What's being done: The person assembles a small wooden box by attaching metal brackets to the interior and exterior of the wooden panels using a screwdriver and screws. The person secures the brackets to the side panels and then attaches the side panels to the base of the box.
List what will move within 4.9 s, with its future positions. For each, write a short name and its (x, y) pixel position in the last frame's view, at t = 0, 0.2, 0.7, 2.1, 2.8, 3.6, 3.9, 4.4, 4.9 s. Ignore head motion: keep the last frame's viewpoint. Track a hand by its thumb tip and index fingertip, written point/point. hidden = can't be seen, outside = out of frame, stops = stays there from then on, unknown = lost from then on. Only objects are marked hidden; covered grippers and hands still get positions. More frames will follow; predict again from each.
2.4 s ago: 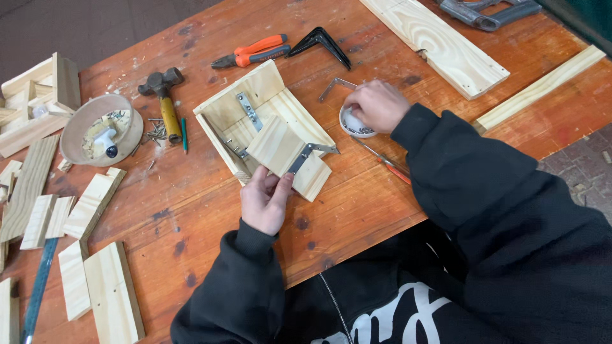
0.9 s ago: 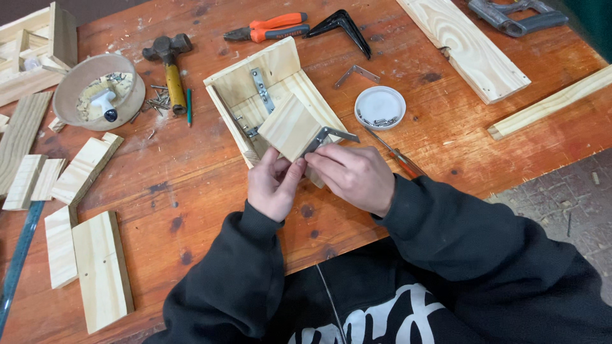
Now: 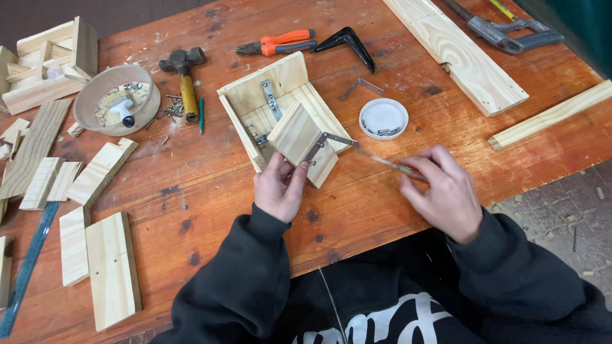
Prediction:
small wooden panel with metal bracket: (302, 143) (303, 143) (306, 144) (305, 141) (308, 143) (313, 145) stops
orange-handled screwdriver: (398, 167) (383, 185) (369, 186) (367, 183) (360, 181) (370, 188) (355, 183) (364, 182) (368, 183)
small metal screw: (313, 162) (313, 164) (315, 168) (317, 165) (319, 167) (321, 169) (325, 171) (322, 168) (321, 168)
left hand: (298, 165)/(293, 157) (299, 165)/(295, 158) (301, 169)/(296, 165) (302, 170)/(297, 161) (308, 171)/(300, 175) (316, 175)/(306, 175) stops
right hand: (403, 175)/(404, 163) (386, 196)/(384, 183) (373, 194)/(369, 183) (369, 191)/(365, 178) (366, 187)/(360, 182) (364, 196)/(361, 176) (365, 194)/(353, 185) (368, 190)/(367, 184) (367, 191)/(356, 182)

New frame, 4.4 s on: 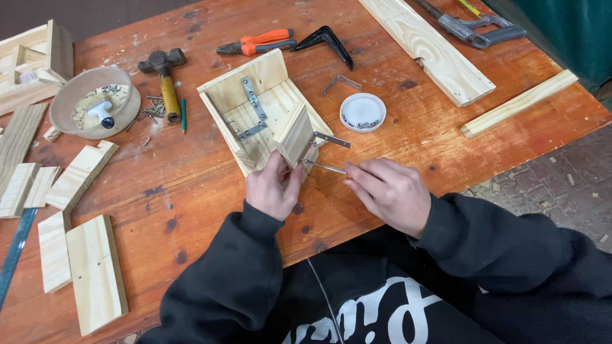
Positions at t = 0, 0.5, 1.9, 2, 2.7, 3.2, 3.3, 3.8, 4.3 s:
small wooden panel with metal bracket: (295, 138) (298, 138) (301, 139) (301, 138) (289, 139) (291, 144) (293, 146) (305, 164) (343, 147)
orange-handled screwdriver: (345, 172) (349, 173) (322, 171) (323, 173) (363, 186) (385, 141) (383, 141) hidden hidden
small metal screw: (304, 161) (303, 160) (305, 165) (304, 164) (293, 157) (289, 153) (288, 153) hidden hidden
left hand: (299, 167)/(289, 169) (299, 167)/(290, 168) (301, 170)/(293, 167) (300, 168)/(292, 166) (291, 164)/(287, 157) (289, 161)/(283, 144) (287, 160)/(283, 141) (297, 171)/(299, 153) (280, 156)/(278, 129)
right hand: (349, 179)/(348, 174) (349, 181)/(337, 173) (337, 186)/(324, 174) (336, 185)/(320, 176) (356, 192)/(345, 181) (389, 148)/(388, 140) (382, 146)/(381, 136) (309, 164)/(297, 130) (354, 147)/(361, 135)

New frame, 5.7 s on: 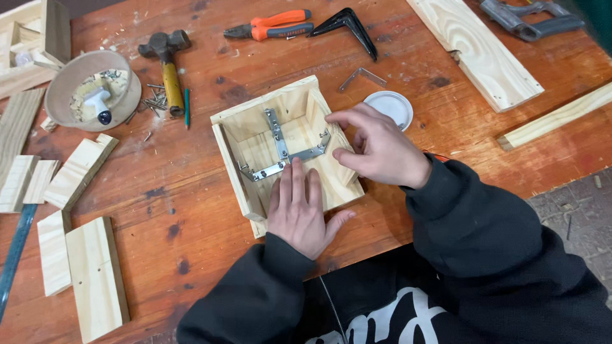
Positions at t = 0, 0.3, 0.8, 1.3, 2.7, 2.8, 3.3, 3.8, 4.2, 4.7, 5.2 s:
small wooden panel with metal bracket: (331, 137) (330, 132) (328, 133) (341, 129) stops
left hand: (356, 213)/(312, 172) (362, 209)/(317, 165) (371, 211)/(318, 165) (359, 197)/(318, 163) (359, 190)/(328, 158) (359, 190)/(327, 159) (360, 190)/(328, 158) (359, 193)/(328, 159) (358, 193)/(326, 159) stops
right hand: (340, 151)/(329, 119) (337, 151)/(330, 122) (334, 147)/(328, 125) (393, 79)/(394, 82) (390, 133)/(374, 133) (388, 135)/(375, 134) (380, 129)/(371, 122) (383, 115)/(379, 116) (361, 115)/(358, 103) (286, 137)/(296, 136) (293, 161)/(317, 151)

